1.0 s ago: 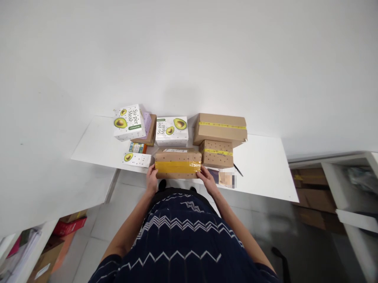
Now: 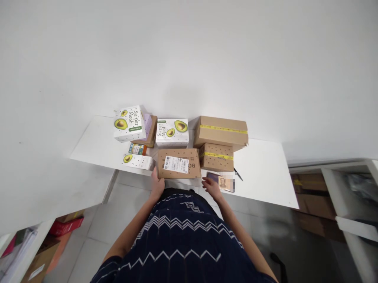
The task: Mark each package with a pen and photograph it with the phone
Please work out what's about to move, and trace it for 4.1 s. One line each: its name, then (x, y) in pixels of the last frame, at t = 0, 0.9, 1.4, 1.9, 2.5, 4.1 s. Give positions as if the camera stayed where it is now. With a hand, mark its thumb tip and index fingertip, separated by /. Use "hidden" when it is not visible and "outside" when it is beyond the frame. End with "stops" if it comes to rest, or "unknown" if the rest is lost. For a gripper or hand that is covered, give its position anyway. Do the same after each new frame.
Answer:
black pen: (238, 174) (238, 168) (213, 162) (189, 160) (186, 159) (211, 174)
left hand: (162, 179)/(157, 166) (179, 178)/(176, 166) (180, 182)/(179, 164) (181, 179)/(179, 164) stops
right hand: (203, 181)/(202, 179) (239, 174)/(240, 174) (204, 160)/(206, 160) (181, 156)/(180, 157) (181, 157)/(179, 158) (206, 183)/(208, 180)

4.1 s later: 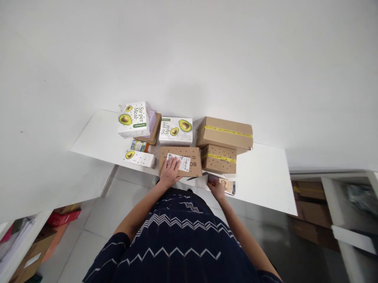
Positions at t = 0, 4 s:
smartphone: (221, 184) (195, 176)
left hand: (182, 176)/(179, 161) (185, 176)/(186, 164)
right hand: (206, 184)/(209, 181) (203, 173)/(187, 173)

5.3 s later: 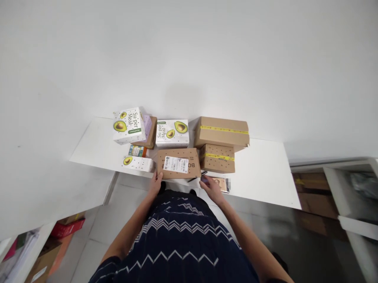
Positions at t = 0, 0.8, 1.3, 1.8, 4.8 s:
white avocado-print Super Meal box: (172, 133) (172, 133) (173, 132) (177, 146) (173, 160)
right hand: (201, 181)/(201, 175) (269, 146)/(269, 141) (193, 151)/(194, 147) (191, 157)/(193, 151) (187, 165)/(189, 158)

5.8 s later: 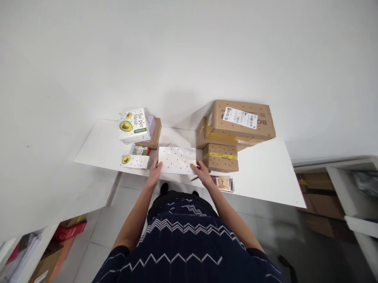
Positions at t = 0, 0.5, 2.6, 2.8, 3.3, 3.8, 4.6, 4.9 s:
black pen: (198, 178) (198, 178) (201, 177) (202, 180) (204, 161) (198, 158) (191, 154) (191, 155)
left hand: (162, 161)/(160, 155) (162, 165)/(159, 158) (163, 168)/(160, 165) (163, 168)/(160, 164) (167, 170)/(165, 163) (183, 168)/(183, 160) stops
right hand: (191, 164)/(192, 158) (192, 168)/(195, 160) (196, 174)/(195, 175) (200, 179)/(202, 184) (196, 160)/(199, 160) unknown

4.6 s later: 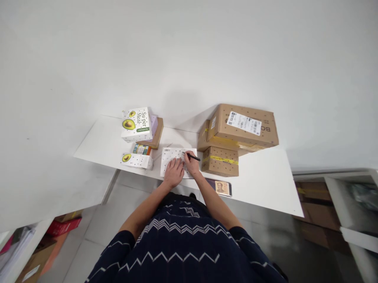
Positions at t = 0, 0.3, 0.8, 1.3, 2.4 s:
black pen: (193, 156) (193, 157) (198, 157) hidden (197, 179)

